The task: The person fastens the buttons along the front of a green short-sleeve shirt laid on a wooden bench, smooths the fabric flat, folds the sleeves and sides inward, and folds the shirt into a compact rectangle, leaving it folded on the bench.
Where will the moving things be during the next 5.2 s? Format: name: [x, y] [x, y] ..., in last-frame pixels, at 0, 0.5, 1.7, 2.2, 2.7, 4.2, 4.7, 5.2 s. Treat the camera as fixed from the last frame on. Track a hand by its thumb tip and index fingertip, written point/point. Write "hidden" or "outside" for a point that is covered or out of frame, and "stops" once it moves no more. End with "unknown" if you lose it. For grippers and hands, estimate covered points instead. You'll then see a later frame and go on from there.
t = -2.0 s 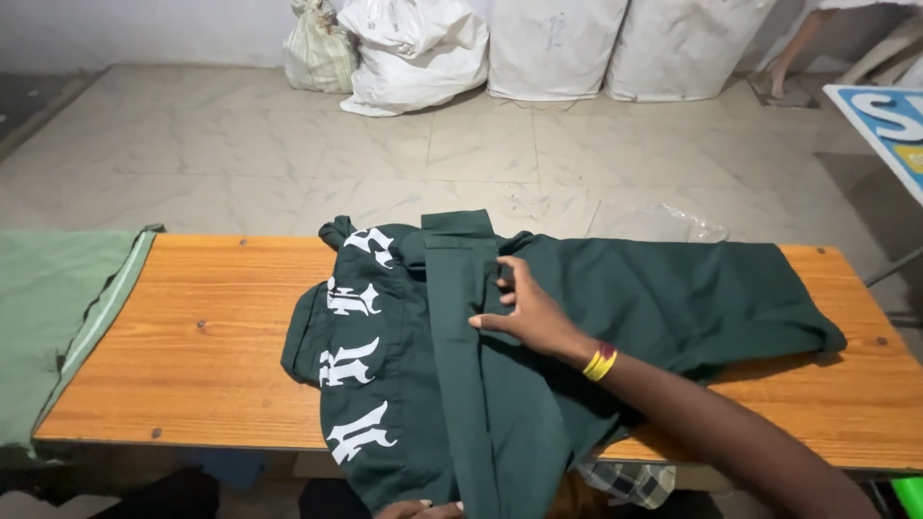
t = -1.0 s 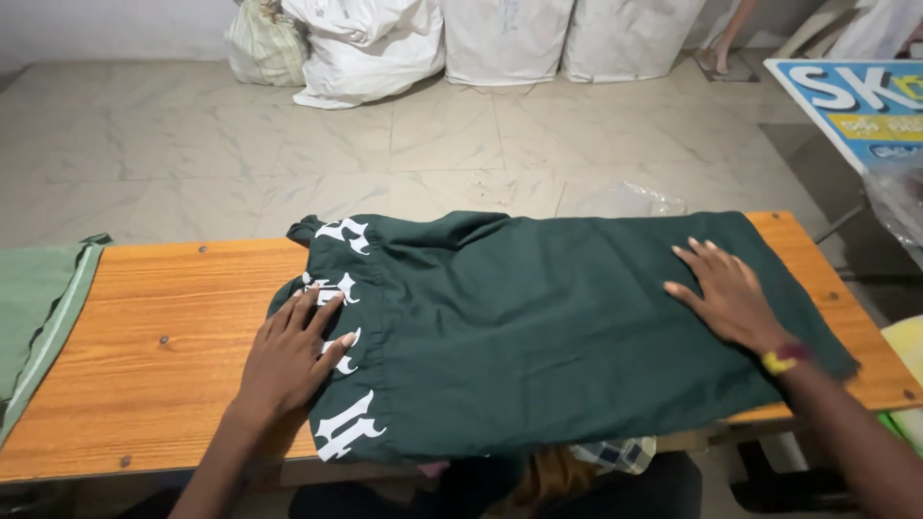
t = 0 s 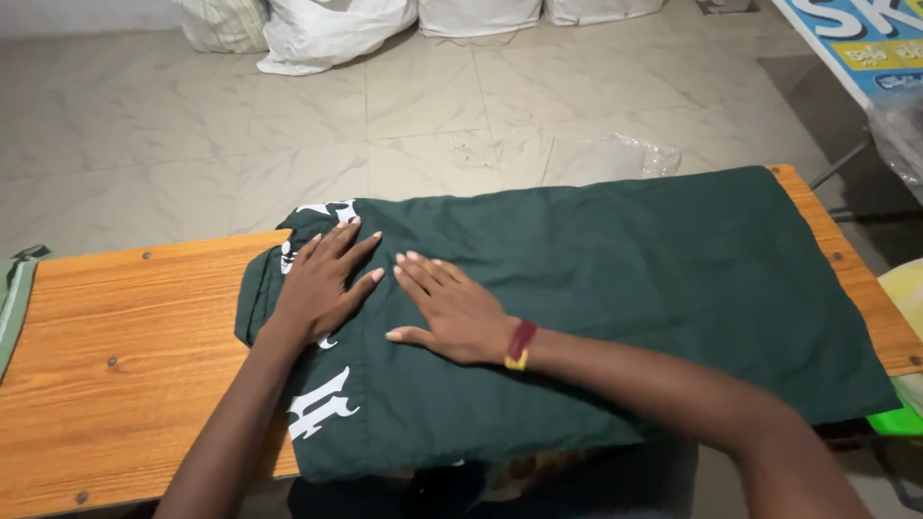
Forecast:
dark green shirt with white lettering: [562, 320] [562, 317] [500, 305] [520, 302] [536, 307] [539, 297] [523, 288] [528, 292]
left hand: [381, 277]/[376, 235] [390, 287]/[384, 238] [421, 305]/[411, 252] [417, 302]/[403, 253] [402, 297]/[385, 252] [460, 235]/[429, 194] [453, 231]/[422, 191] [429, 233]/[401, 192]
right hand: [396, 334]/[404, 266] [744, 211]/[782, 198] unknown

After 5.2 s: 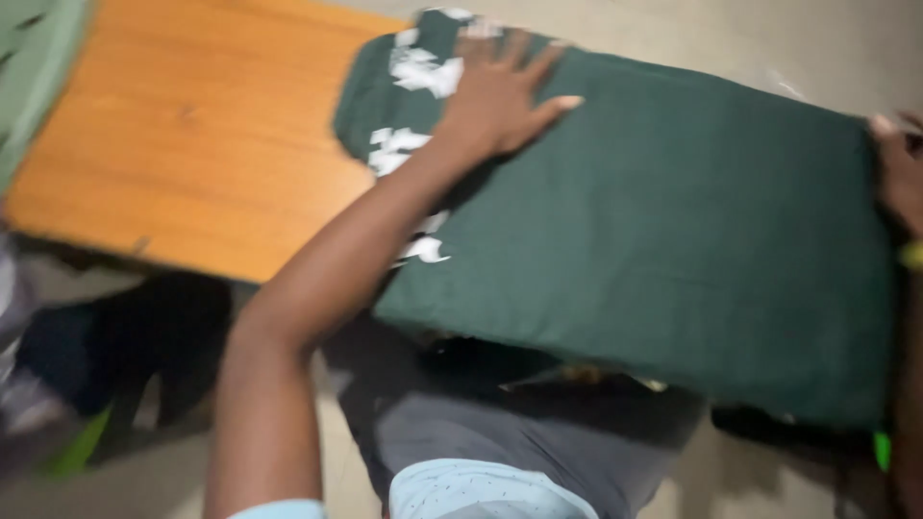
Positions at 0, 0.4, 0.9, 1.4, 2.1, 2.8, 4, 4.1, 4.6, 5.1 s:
dark green shirt with white lettering: [635, 216] [683, 228] [659, 218] [704, 197] [686, 211] [679, 229] [688, 234] [690, 229] [667, 229] [688, 231]
left hand: [573, 104]/[557, 43] [580, 102]/[572, 36] [576, 97]/[565, 32] [621, 230]/[632, 149] [610, 248]/[611, 167] [496, 185]/[481, 105] [572, 141]/[565, 66] [575, 139]/[573, 69] [576, 153]/[580, 86] [572, 156]/[577, 89]
right hand: [874, 116]/[893, 107] [579, 110]/[618, 61] outside [621, 214]/[674, 143] [859, 258]/outside outside [738, 178]/[803, 119] [623, 147]/[671, 89] outside [744, 200]/[797, 145]

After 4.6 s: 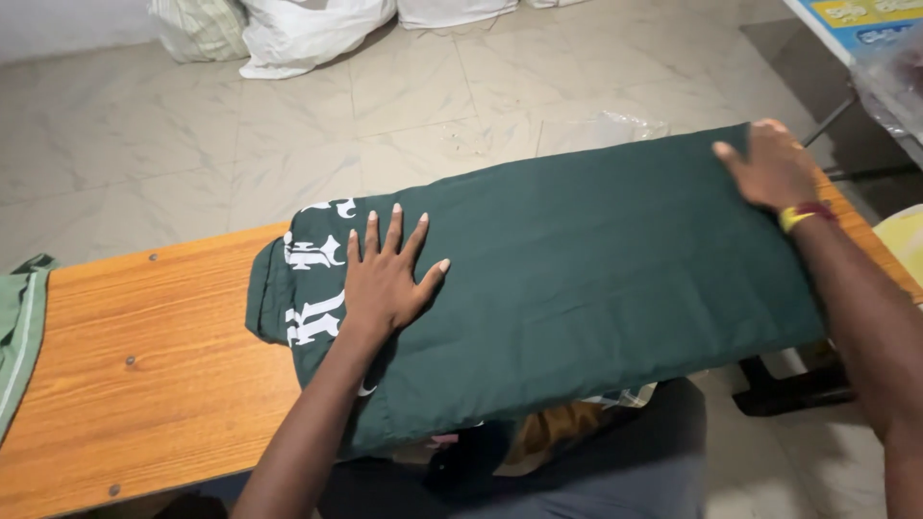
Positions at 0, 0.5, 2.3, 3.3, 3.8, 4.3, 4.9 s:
dark green shirt with white lettering: [555, 281] [562, 281] [567, 282] [588, 306] [595, 312] [585, 268] [562, 254]
left hand: [446, 264]/[424, 214] [444, 268]/[423, 218] [361, 446]/[395, 439] outside/[346, 491] [340, 513]/[339, 487] [325, 320]/[321, 312] [327, 361]/[306, 348]
right hand: [710, 147]/[746, 137] [585, 240]/[600, 184] [784, 403]/[806, 336] unknown

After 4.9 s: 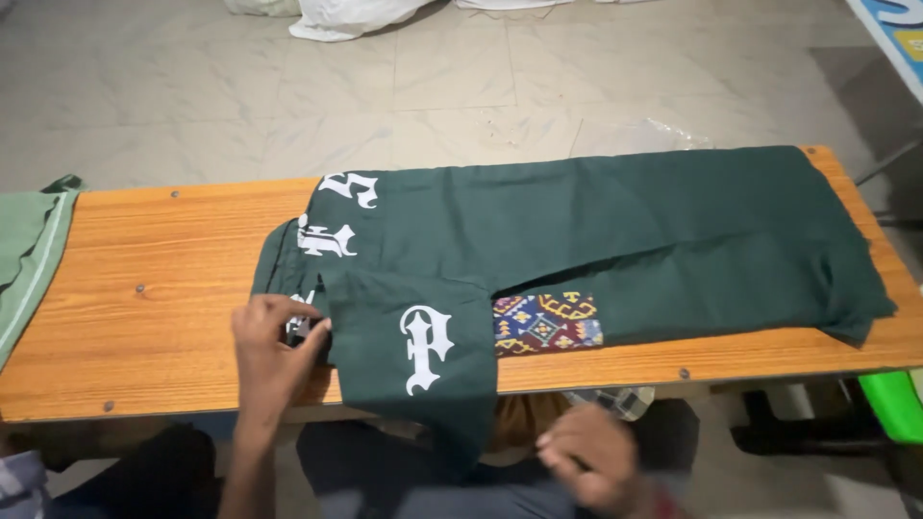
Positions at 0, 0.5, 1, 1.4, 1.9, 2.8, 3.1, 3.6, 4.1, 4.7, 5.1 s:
dark green shirt with white lettering: [577, 252] [561, 254] [575, 270] [551, 269] [555, 269] [589, 260] [583, 255] [570, 271] [572, 264] [577, 252] [573, 255]
left hand: [326, 323]/[307, 308] [328, 321]/[316, 308] [330, 329]/[322, 320] [322, 331]/[300, 310] [335, 313]/[309, 308] [511, 331]/[522, 308] [588, 332]/[599, 283] [610, 333]/[600, 294] [626, 330]/[629, 277] [638, 342]/[643, 280] [634, 346]/[637, 272]
right hand: [550, 450]/[552, 448] [692, 466]/[691, 423] [462, 159]/[479, 110] [604, 263]/[607, 250] [673, 256]/[694, 245] [593, 290]/[595, 245] [642, 300]/[662, 236] [863, 304]/[891, 270] [834, 319]/[866, 326] [919, 288]/outside [637, 288]/[650, 231]

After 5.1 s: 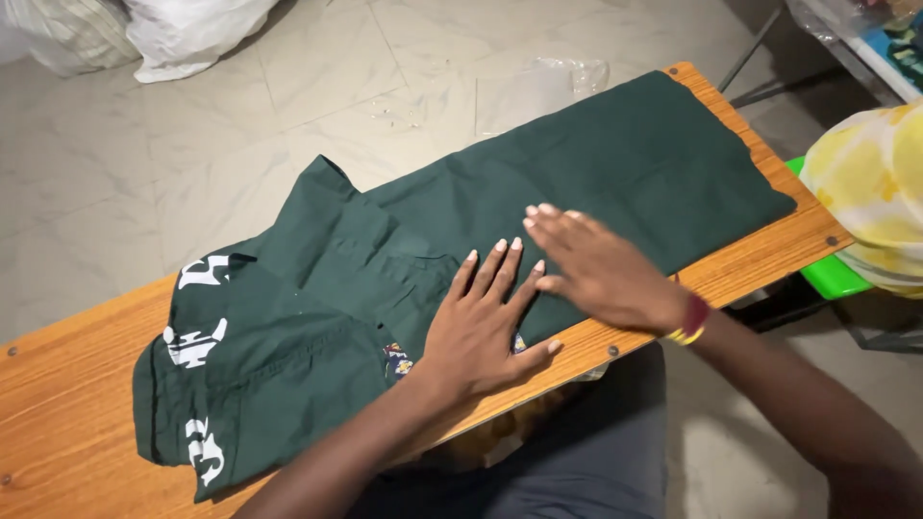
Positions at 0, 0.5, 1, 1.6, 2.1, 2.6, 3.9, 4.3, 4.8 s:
dark green shirt with white lettering: [469, 267] [465, 278] [454, 268] [473, 269] [474, 285] [486, 277] [472, 274] [476, 280] [474, 292]
left hand: [555, 342]/[537, 262] [556, 345]/[543, 263] [549, 335]/[537, 258] [527, 365]/[497, 289] [292, 409]/[213, 376] [304, 403]/[254, 353] [401, 372]/[386, 348] [442, 375]/[440, 315] [445, 380]/[443, 318]
right hand: [542, 279]/[537, 215] [691, 174]/[730, 117] [661, 192]/[682, 144] [577, 249]/[583, 186] [587, 252]/[597, 192] [570, 277]/[583, 203] [390, 349]/[373, 284] [599, 241]/[608, 189] [500, 297]/[504, 226]

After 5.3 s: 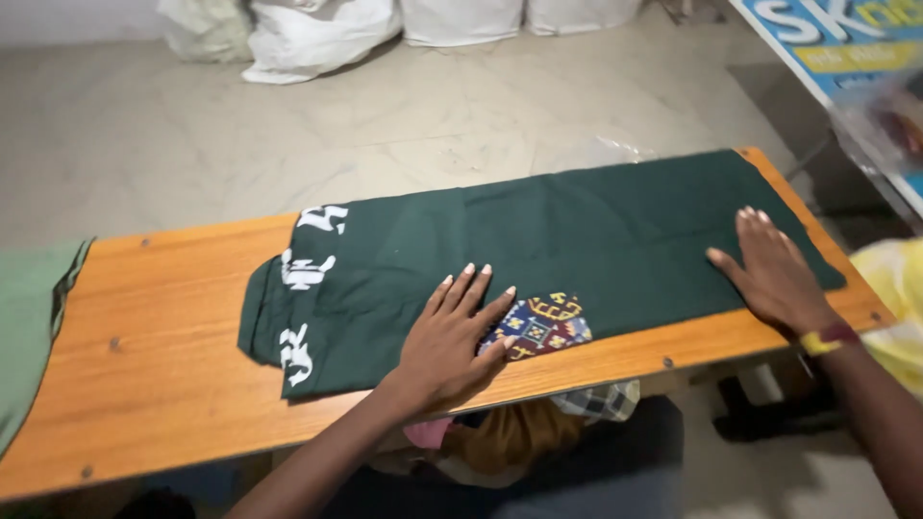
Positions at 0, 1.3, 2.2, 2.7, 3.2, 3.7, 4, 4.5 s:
left hand: [506, 342]/[506, 287] [439, 364]/[418, 301] [439, 369]/[415, 324] [398, 344]/[382, 349] [392, 339]/[383, 361] [387, 353]/[378, 343] [393, 360]/[397, 314] [421, 310]/[404, 294]
right hand: [712, 254]/[748, 212] [437, 182]/[437, 169] [518, 212]/[524, 191] [458, 203]/[444, 182] [748, 228]/[793, 205] [730, 267]/[745, 216] [770, 235]/[777, 255] [815, 245]/[839, 232]

